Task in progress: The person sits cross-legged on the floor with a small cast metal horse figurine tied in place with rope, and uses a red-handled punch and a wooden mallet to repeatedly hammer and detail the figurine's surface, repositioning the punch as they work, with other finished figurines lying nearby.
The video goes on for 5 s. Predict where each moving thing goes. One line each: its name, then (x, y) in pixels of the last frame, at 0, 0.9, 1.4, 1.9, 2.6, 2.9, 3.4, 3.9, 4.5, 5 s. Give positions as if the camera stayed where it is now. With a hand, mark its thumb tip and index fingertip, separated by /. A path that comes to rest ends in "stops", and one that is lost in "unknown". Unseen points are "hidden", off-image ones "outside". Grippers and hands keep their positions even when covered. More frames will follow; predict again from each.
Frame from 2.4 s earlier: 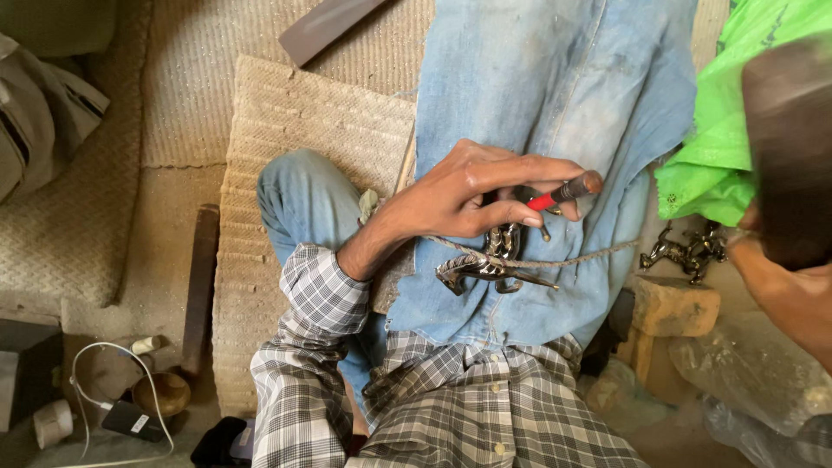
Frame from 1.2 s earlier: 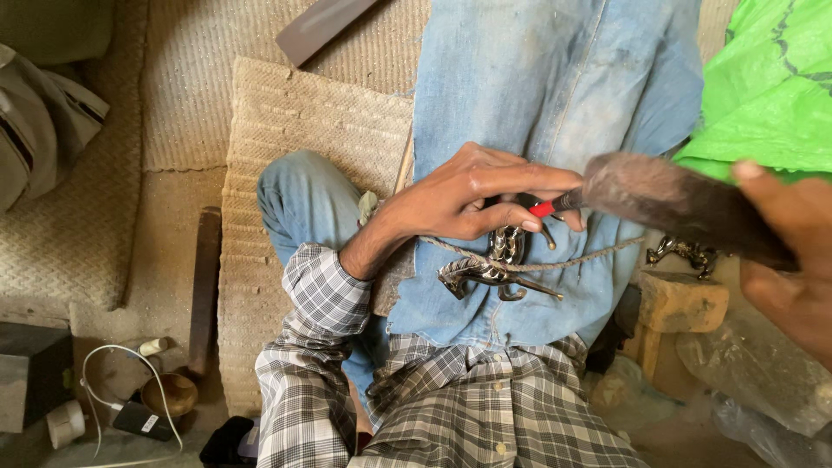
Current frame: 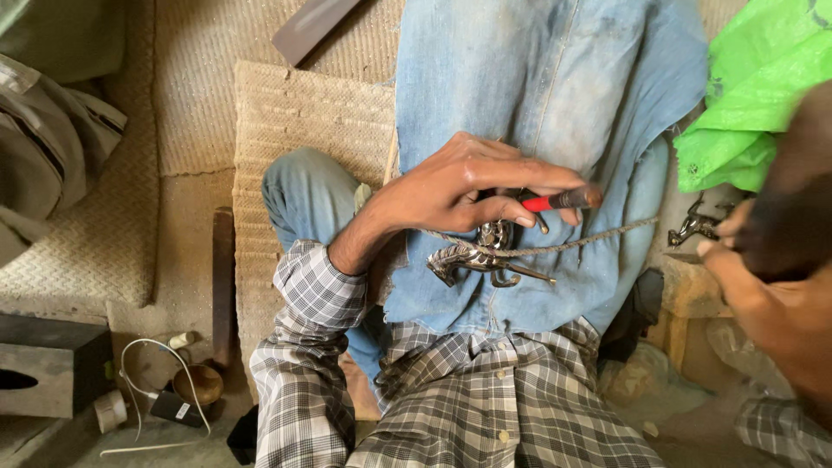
red-handled metal punch: (551, 202) (555, 184) (552, 185) (550, 186) (553, 189) (546, 190) (412, 226) (408, 179) (367, 193) (377, 191)
dark wooden mallet: (796, 195) (808, 226) (780, 144) (680, 176) (782, 132) (680, 178) (567, 206) (529, 147) (527, 163) (637, 251)
cast metal horse figurine: (491, 244) (491, 244) (491, 244) (491, 244) (491, 244) (491, 244) (491, 244) (481, 211) (469, 216) (485, 245)
thin twisted rope: (541, 250) (541, 250) (541, 250) (541, 250) (541, 250) (541, 250) (518, 237) (505, 209) (501, 213) (521, 237)
left hand: (537, 226)/(585, 178) (540, 225)/(581, 153) (532, 220)/(572, 155) (535, 221)/(570, 154) (533, 225)/(572, 161) (533, 222)/(573, 165) (396, 247)/(413, 203) (404, 200)/(412, 158) (375, 210)/(364, 168) (396, 201)/(359, 166)
right hand: (712, 265)/(719, 246) (740, 244)/(767, 234) (708, 235)/(724, 200) (735, 224)/(741, 164) (723, 227)/(727, 188) (707, 237)/(730, 157) (533, 261)/(564, 217) (502, 206)/(540, 144) (503, 231)/(530, 176) (569, 260)/(587, 264)

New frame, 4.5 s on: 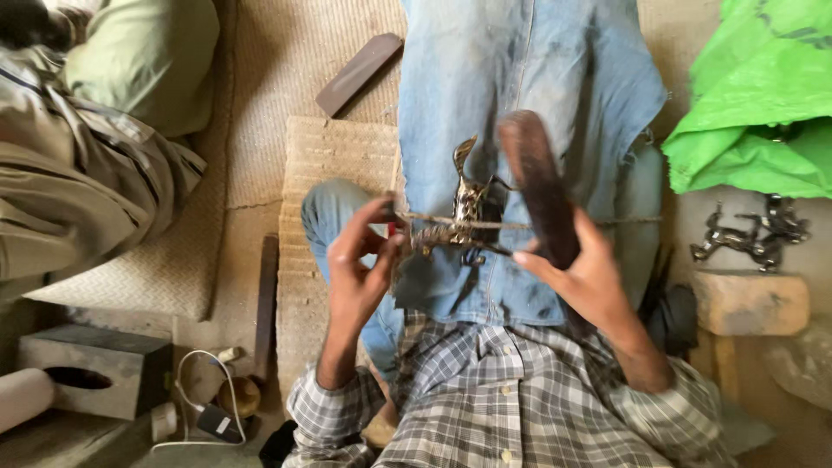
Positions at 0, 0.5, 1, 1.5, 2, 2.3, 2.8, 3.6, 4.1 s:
red-handled metal punch: (393, 224) (399, 218) (443, 205) (447, 212) hidden hidden hidden (468, 222) (478, 216)
dark wooden mallet: (541, 192) (675, 280) (712, 225) (603, 213) (549, 229) (566, 216) (580, 204) (582, 207) (606, 187)
thin twisted rope: (507, 225) (529, 232) stops
left hand: (401, 240)/(390, 201) (417, 227)/(383, 196) (461, 223)/(435, 190) (465, 226)/(442, 196) (457, 235)/(461, 205) (467, 235)/(458, 194) (474, 232)/(464, 193) (479, 230)/(472, 190) (479, 229)/(478, 193)
right hand: (523, 257)/(546, 205) (602, 292)/(623, 297) (639, 295)/(676, 281) (632, 263)/(675, 178) (661, 256)/(587, 226) (673, 254)/(613, 213) (681, 245)/(606, 195) (682, 235)/(633, 160) (701, 246)/(651, 164)

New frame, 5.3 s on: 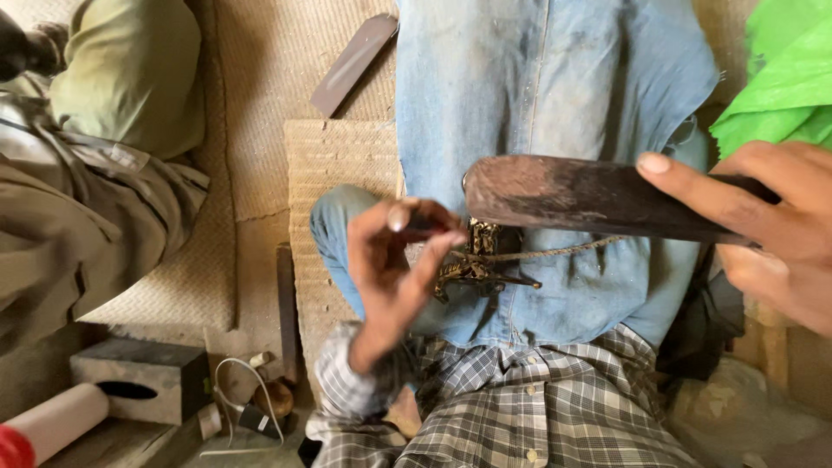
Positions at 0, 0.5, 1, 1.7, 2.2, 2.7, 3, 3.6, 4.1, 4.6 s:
red-handled metal punch: (419, 231) (446, 241) hidden hidden hidden (443, 250) stops
dark wooden mallet: (611, 199) (573, 198) (531, 223) (526, 224) (536, 224) (546, 195) (551, 215) (559, 210) (566, 161) (530, 193)
left hand: (455, 239)/(417, 210) (458, 246)/(424, 222) (447, 265)/(410, 248) (448, 260)/(408, 238) (451, 259)/(418, 240) (452, 259)/(427, 237) (453, 257)/(427, 229) (456, 256)/(428, 231) (458, 260)/(428, 235) (464, 260)/(429, 236)
right hand: (730, 239)/(655, 170) (686, 232)/(610, 166) (644, 207)/(547, 203) (673, 219)/(552, 193) (695, 210)/(576, 194) (680, 207)/(583, 191) (674, 196)/(566, 179) (686, 213)/(585, 181) (669, 184)/(599, 130) (678, 195)/(559, 170)

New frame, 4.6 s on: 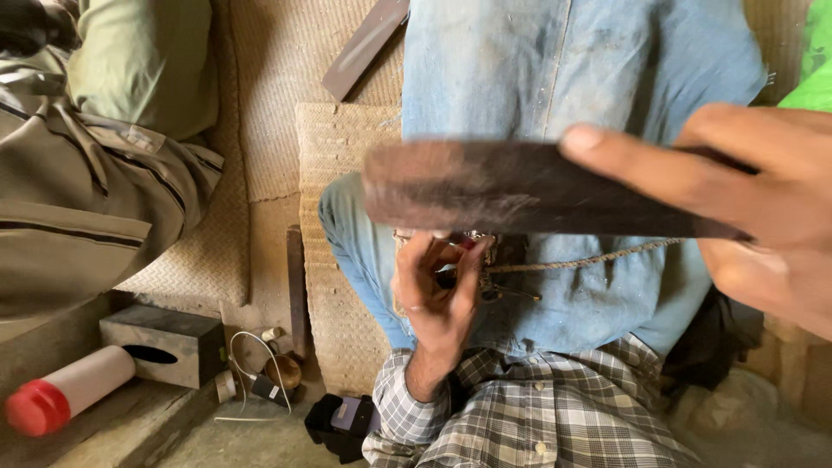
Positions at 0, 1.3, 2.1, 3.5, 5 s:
red-handled metal punch: (458, 239) hidden (475, 225) (489, 219) (414, 195)
dark wooden mallet: (546, 189) (574, 202) (588, 194) (612, 174) (631, 177)
left hand: (474, 250)/(439, 226) (469, 234)/(458, 213) (481, 227)/(465, 211) (492, 231)/(486, 211) (432, 204)/(414, 166)
right hand: (706, 199)/(577, 168) (702, 215)/(615, 180) (725, 226)/(610, 175) (741, 202)/(640, 166) (642, 262)/(650, 168)

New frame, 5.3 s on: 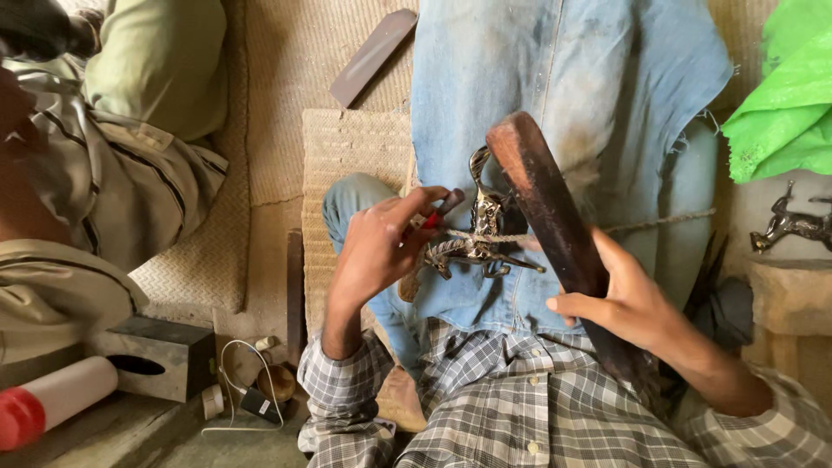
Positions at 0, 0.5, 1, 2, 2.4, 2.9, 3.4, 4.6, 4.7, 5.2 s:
red-handled metal punch: (439, 212) (445, 241) (454, 234) hidden hidden hidden hidden (456, 228) (456, 227) (462, 247)
dark wooden mallet: (562, 234) (602, 236) (605, 212) (551, 227) (562, 224) (567, 216) (563, 215) (591, 191) (583, 194) (583, 213)
thin twisted rope: (528, 239) (544, 223) stops
left hand: (434, 229)/(443, 191) (462, 249)/(437, 223) (462, 244)/(451, 226) (453, 248)/(450, 230) (459, 247)/(461, 229) (463, 245)/(462, 228) (469, 246)/(467, 228) (467, 245)/(449, 206) (469, 246)/(454, 205) (472, 260)/(462, 225)
right hand: (553, 302)/(548, 227) (593, 314)/(595, 229) (611, 290)/(649, 197) (657, 226)/(582, 197) (666, 242)/(599, 194) (678, 235)/(602, 185) (681, 239)/(609, 186) (658, 226)/(638, 154) (650, 235)/(631, 158) (670, 237)/(624, 190)

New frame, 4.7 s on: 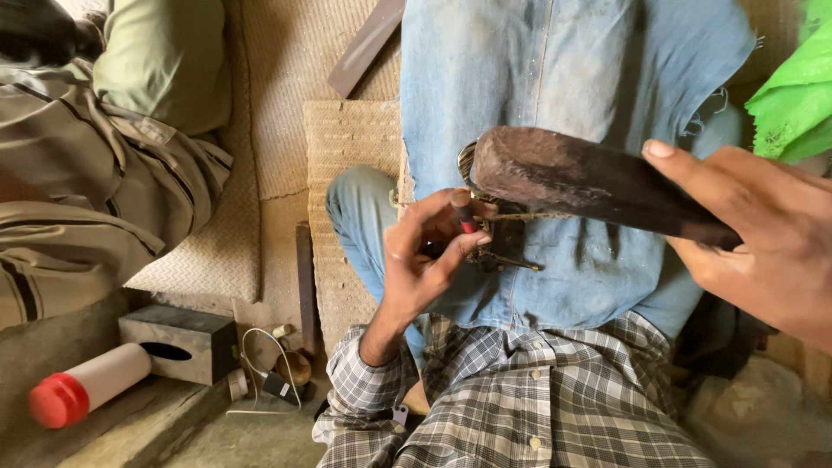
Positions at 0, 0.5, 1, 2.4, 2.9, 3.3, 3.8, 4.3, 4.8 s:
red-handled metal punch: (465, 217) (472, 237) (481, 238) (490, 229) (484, 222) (457, 217) (533, 205) (541, 211) (546, 211)
dark wooden mallet: (601, 182) (600, 201) (599, 212) (620, 199) (711, 133) (657, 193) (773, 255) (728, 220) (742, 190)
left hand: (479, 236)/(463, 194) (482, 250)/(472, 215) (493, 251)/(485, 208) (496, 249)/(495, 202) (493, 242)/(491, 202) (473, 230)/(456, 202) (520, 231)/(546, 182) (525, 235)/(560, 190) (528, 231)/(565, 187)
right hand: (672, 224)/(655, 146) (695, 225)/(645, 178) (703, 226)/(634, 197) (733, 229)/(687, 186) (709, 231)/(710, 183) (705, 240)/(712, 189) (691, 283)/(745, 265) (727, 258)/(803, 238) (723, 256)/(744, 206)

